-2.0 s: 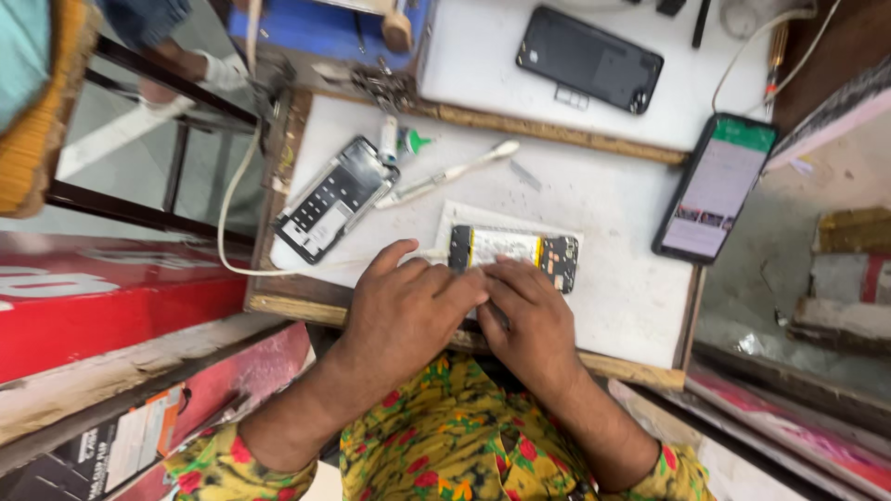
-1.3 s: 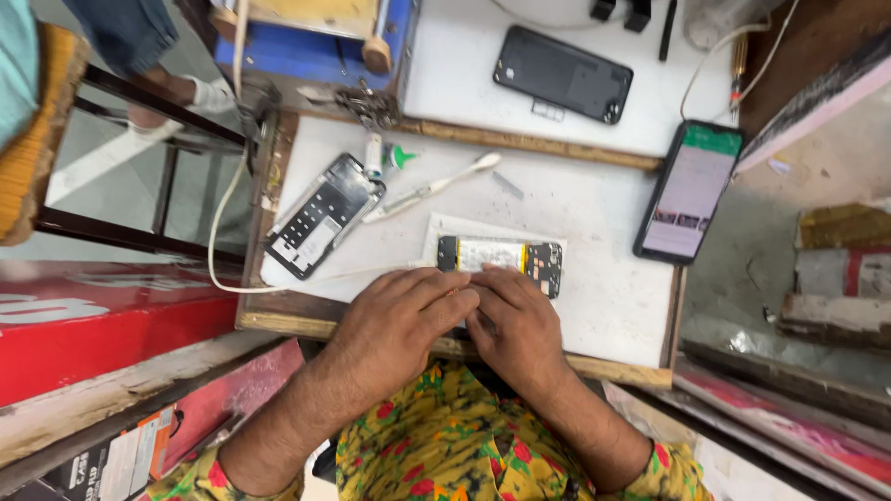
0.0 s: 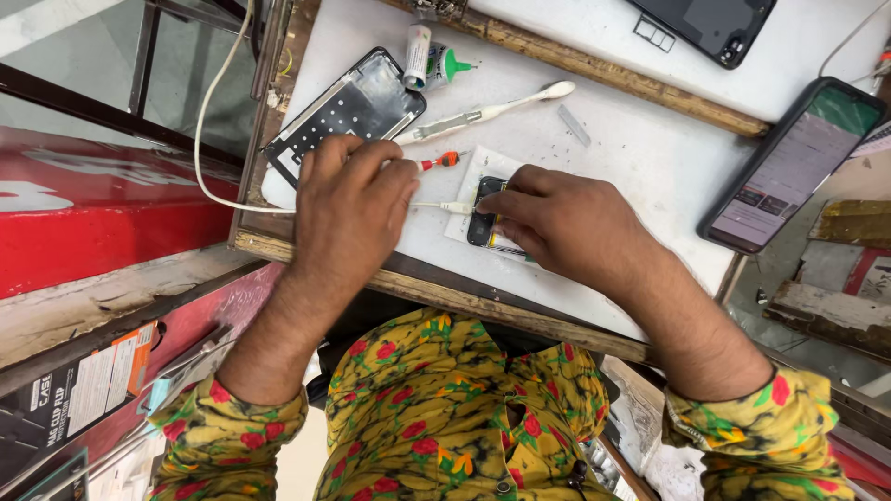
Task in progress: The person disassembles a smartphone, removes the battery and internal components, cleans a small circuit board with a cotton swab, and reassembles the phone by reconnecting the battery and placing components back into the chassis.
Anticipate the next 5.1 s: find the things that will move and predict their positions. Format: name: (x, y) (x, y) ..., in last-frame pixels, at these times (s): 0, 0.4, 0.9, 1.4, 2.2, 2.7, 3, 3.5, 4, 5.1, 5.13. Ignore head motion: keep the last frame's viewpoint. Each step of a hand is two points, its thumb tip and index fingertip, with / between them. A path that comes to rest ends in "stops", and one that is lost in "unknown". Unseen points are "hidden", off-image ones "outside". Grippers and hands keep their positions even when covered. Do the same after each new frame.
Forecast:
red-handled screwdriver: (426, 164) (405, 174) stops
white charging cable: (209, 195) (202, 195) (244, 191) (242, 188) (223, 195) (213, 206) (205, 201) (219, 200) stops
small black plastic speaker cover: (483, 212) (474, 225) (494, 221) (531, 175) (583, 110) stops
left hand: (415, 190)/(410, 170) (447, 220)/(449, 195) (460, 217)/(460, 192) (458, 220)/(460, 191) (459, 219)/(466, 197) (446, 216)/(444, 187) (454, 231)/(452, 205) (458, 219)/(460, 192) (463, 215)/(463, 187) stops
right hand: (504, 229)/(488, 209) (489, 231)/(470, 203) (492, 244)/(477, 196) (517, 231)/(513, 189) (513, 232)/(510, 211) (509, 236)/(495, 203) (505, 234)/(492, 209) (509, 233)/(497, 199) (507, 232)/(496, 200) (506, 231)/(483, 199) (506, 230)/(490, 202)

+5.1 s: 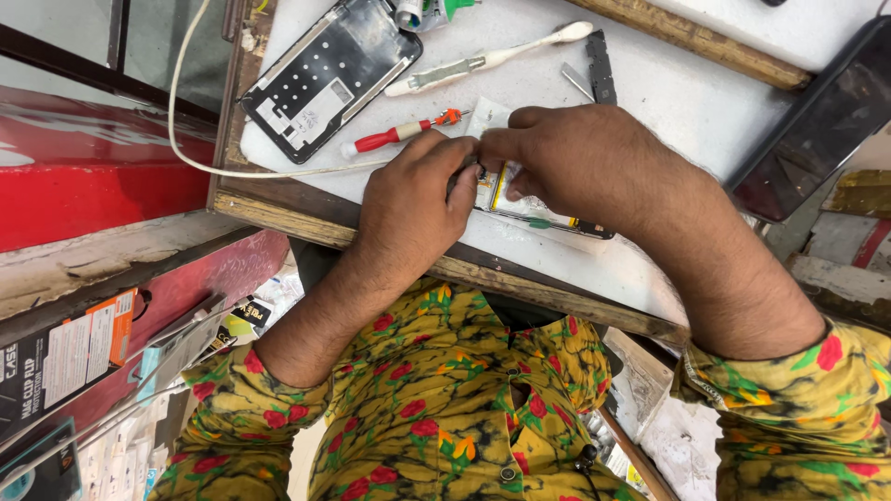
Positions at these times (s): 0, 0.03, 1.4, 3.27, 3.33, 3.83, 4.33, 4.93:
thin metal blade: (576, 81) (576, 81) (576, 81) hidden hidden (444, 188) (431, 209) (452, 149)
left hand: (474, 175)/(471, 145) (474, 174)/(471, 145) (489, 183)/(474, 149) (553, 82)/(571, 62) (551, 79)/(574, 54) (460, 188)/(465, 171) (422, 212)/(420, 196) (444, 165)/(444, 141)
right hand: (515, 194)/(490, 159) (514, 193)/(497, 163) (519, 198)/(509, 169) (507, 218)/(519, 165) (510, 219)/(523, 165) unknown

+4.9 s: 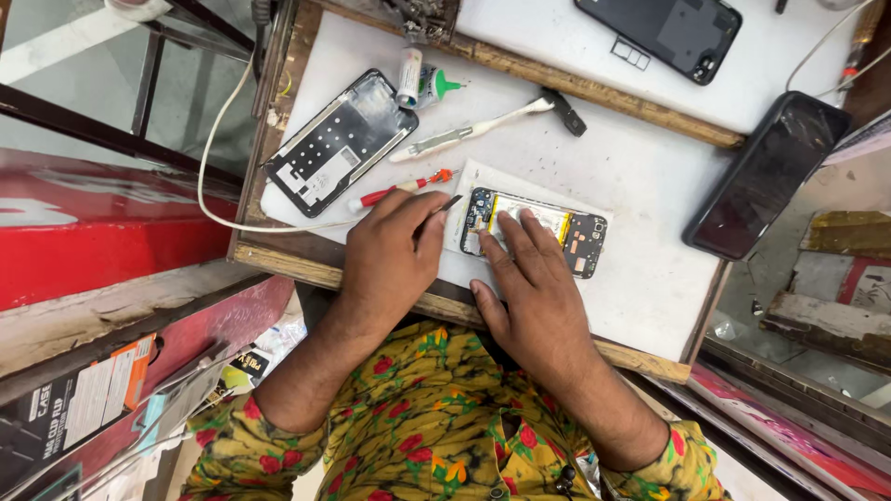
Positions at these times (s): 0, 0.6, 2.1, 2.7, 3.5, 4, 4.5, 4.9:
thin metal blade: (448, 203) (448, 236) (439, 228) (439, 226) hidden hidden hidden hidden
left hand: (441, 218)/(441, 198) (441, 248)/(442, 231) (437, 247)/(432, 221) (436, 244)/(427, 227) (469, 216)/(476, 187) (468, 221)/(477, 195) (477, 206)/(489, 185) (487, 207)/(485, 197)
right hand: (479, 286)/(486, 235) (486, 269)/(489, 230) (492, 238)/(479, 192) (488, 267)/(486, 224) stops

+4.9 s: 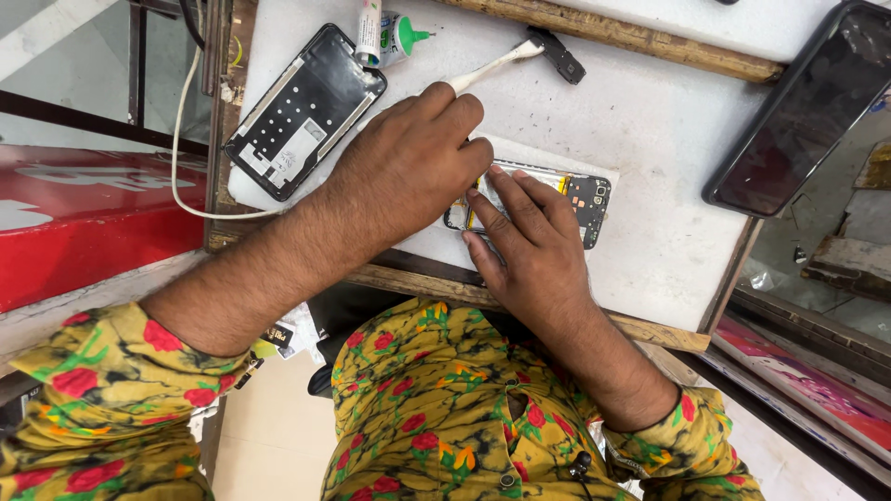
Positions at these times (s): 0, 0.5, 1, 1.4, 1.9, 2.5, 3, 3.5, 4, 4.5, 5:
thin metal blade: hidden hidden (481, 121) (423, 128) (422, 198) (430, 197) (434, 197) (427, 183) (443, 157) (448, 156) (452, 154)
left hand: (464, 172)/(459, 160) (481, 154)/(492, 133) (447, 117)/(466, 105) (405, 134)/(417, 112) (416, 208)/(412, 196) (422, 202)/(430, 196) (421, 199)/(437, 197) (417, 186)/(420, 170) (432, 171)/(436, 149) (449, 196)/(446, 173) (442, 147)/(448, 146)

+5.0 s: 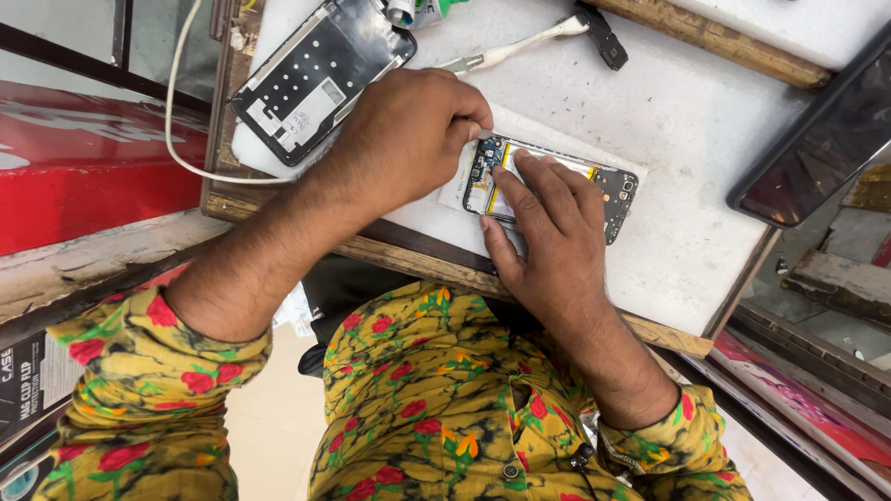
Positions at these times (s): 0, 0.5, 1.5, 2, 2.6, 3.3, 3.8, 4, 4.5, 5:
thin metal blade: (484, 134) (480, 121) (470, 95) (470, 95) (470, 95) (470, 95) (482, 92) (486, 91) hidden hidden
left hand: (475, 125)/(481, 124) (485, 98)/(491, 75) (482, 176)/(480, 137) (478, 188)/(480, 149) (489, 182)/(487, 153) (479, 169)/(479, 143) (446, 113)/(450, 100) (452, 110)/(451, 99) (463, 151)/(474, 123) (468, 174)/(474, 135)

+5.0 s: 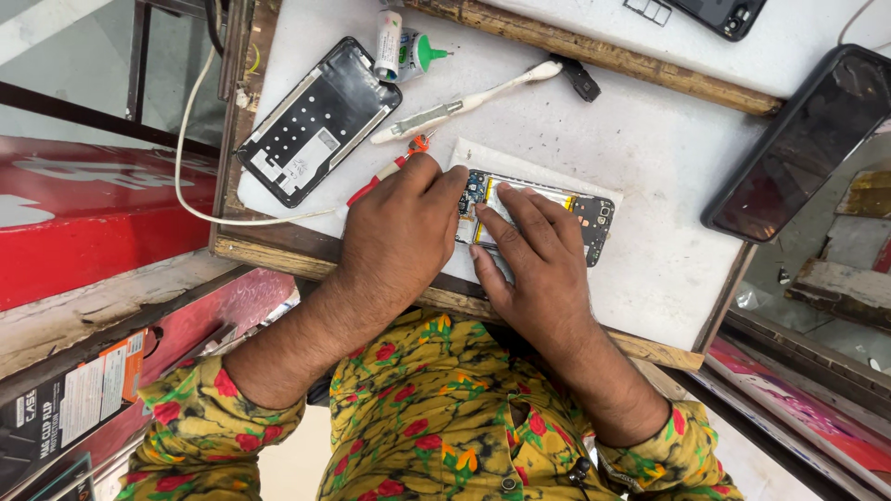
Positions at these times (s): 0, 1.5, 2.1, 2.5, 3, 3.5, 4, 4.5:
red-handled screwdriver: (386, 173) hidden (405, 185) stops
small blue circuit board: (473, 188) (474, 194) (465, 216) (444, 180) (477, 205) (615, 167) (638, 171) (634, 177)
white toothbrush: (466, 103) (466, 103) (466, 103) (466, 103) (466, 103) (466, 103) (470, 97) (522, 150)
left hand: (455, 206)/(459, 170) (468, 187)/(455, 179) (452, 223)/(463, 195) (444, 197)/(449, 164) (474, 222)/(472, 181) (483, 140)/(489, 107) (450, 127)/(471, 88) (541, 185)/(550, 141)
right hand: (477, 252)/(480, 206) (481, 216)/(483, 179) (474, 227)/(477, 217) (479, 239)/(490, 190) (544, 236)/(554, 159) (691, 148)/(632, 109) (687, 172)/(657, 108) (666, 185)/(658, 110)

